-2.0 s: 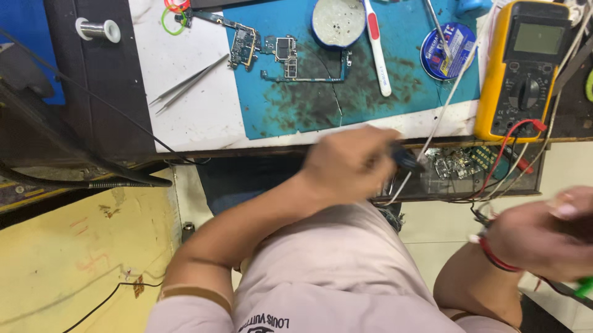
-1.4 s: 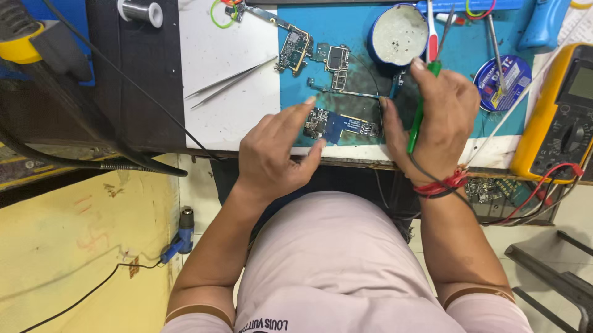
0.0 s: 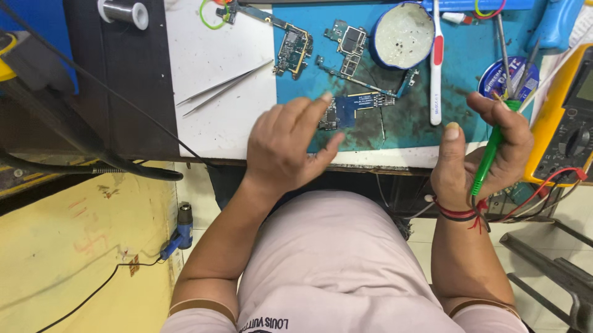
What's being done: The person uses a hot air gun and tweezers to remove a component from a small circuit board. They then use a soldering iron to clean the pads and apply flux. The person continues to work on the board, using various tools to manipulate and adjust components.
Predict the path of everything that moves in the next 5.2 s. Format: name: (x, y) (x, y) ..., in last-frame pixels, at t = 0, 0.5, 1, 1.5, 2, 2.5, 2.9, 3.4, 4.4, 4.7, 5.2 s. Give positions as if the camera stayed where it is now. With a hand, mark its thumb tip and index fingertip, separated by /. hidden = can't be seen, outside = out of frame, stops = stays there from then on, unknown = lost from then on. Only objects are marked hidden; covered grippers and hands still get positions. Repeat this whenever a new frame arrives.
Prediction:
small blue circuit board: (352, 108) (353, 107) (353, 107) (353, 107) (357, 127) (346, 123) (352, 116) stops
green soldering iron: (493, 141) (561, 213) (561, 220) (516, 205) (377, 144) (373, 135) (390, 134) (423, 137) (383, 155) (379, 153) (379, 153)
metal tweezers: (224, 86) (224, 86) (224, 86) (224, 86) (224, 86) (224, 86) (224, 86) (215, 78) (287, 109) (292, 114) (293, 117)
white cable: (537, 90) (506, 124) (507, 118) (513, 129) stops
left hand: (337, 133)/(323, 95) (434, 202)/(457, 187) (441, 196)/(460, 180) (372, 161)/(368, 151) (336, 171)/(338, 155) (301, 141)/(304, 131) (309, 128)/(308, 112) (204, 94)/(200, 84) (312, 108)/(308, 100) (314, 110)/(310, 102) (314, 112)/(310, 104)
right hand: (453, 125)/(498, 111) (520, 192)/(592, 177) (522, 199)/(587, 189) (477, 189)/(532, 174) (348, 156)/(365, 120) (337, 156)/(353, 115) (358, 134)/(374, 111) (413, 143)/(418, 106) (363, 139)/(377, 140) (360, 139)/(373, 139) (358, 140)/(372, 138)

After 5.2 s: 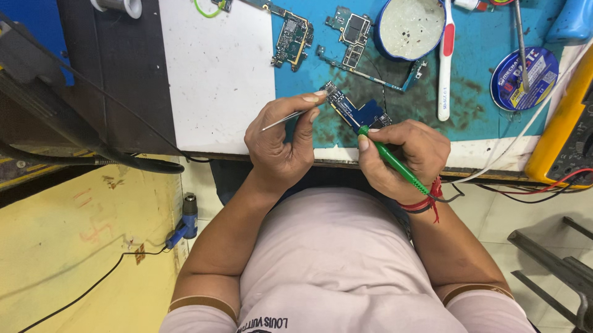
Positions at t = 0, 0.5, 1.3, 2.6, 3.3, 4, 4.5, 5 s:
right hand: (362, 136)/(376, 135) (369, 131)/(378, 130) (371, 130)/(380, 130) (359, 140)/(372, 139) (362, 137)/(374, 138) (357, 142)/(370, 143) (361, 138)/(375, 140) (372, 128)/(381, 128)

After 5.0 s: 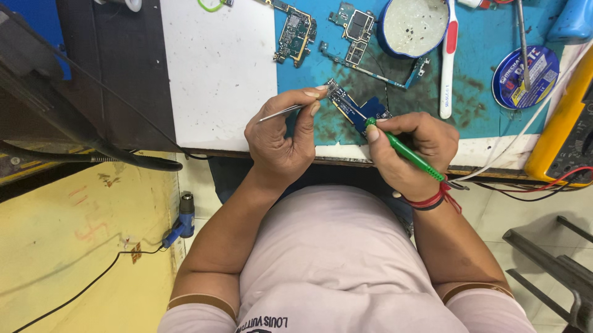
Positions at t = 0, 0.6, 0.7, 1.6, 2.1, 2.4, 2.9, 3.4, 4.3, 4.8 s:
green soldering iron: (394, 142) (397, 140) (395, 138) (397, 144) (386, 149) (384, 150) stops
right hand: (374, 125)/(384, 125) (376, 122)/(385, 124) (375, 122)/(384, 123) (378, 127)/(387, 129) (367, 134)/(379, 134) stops

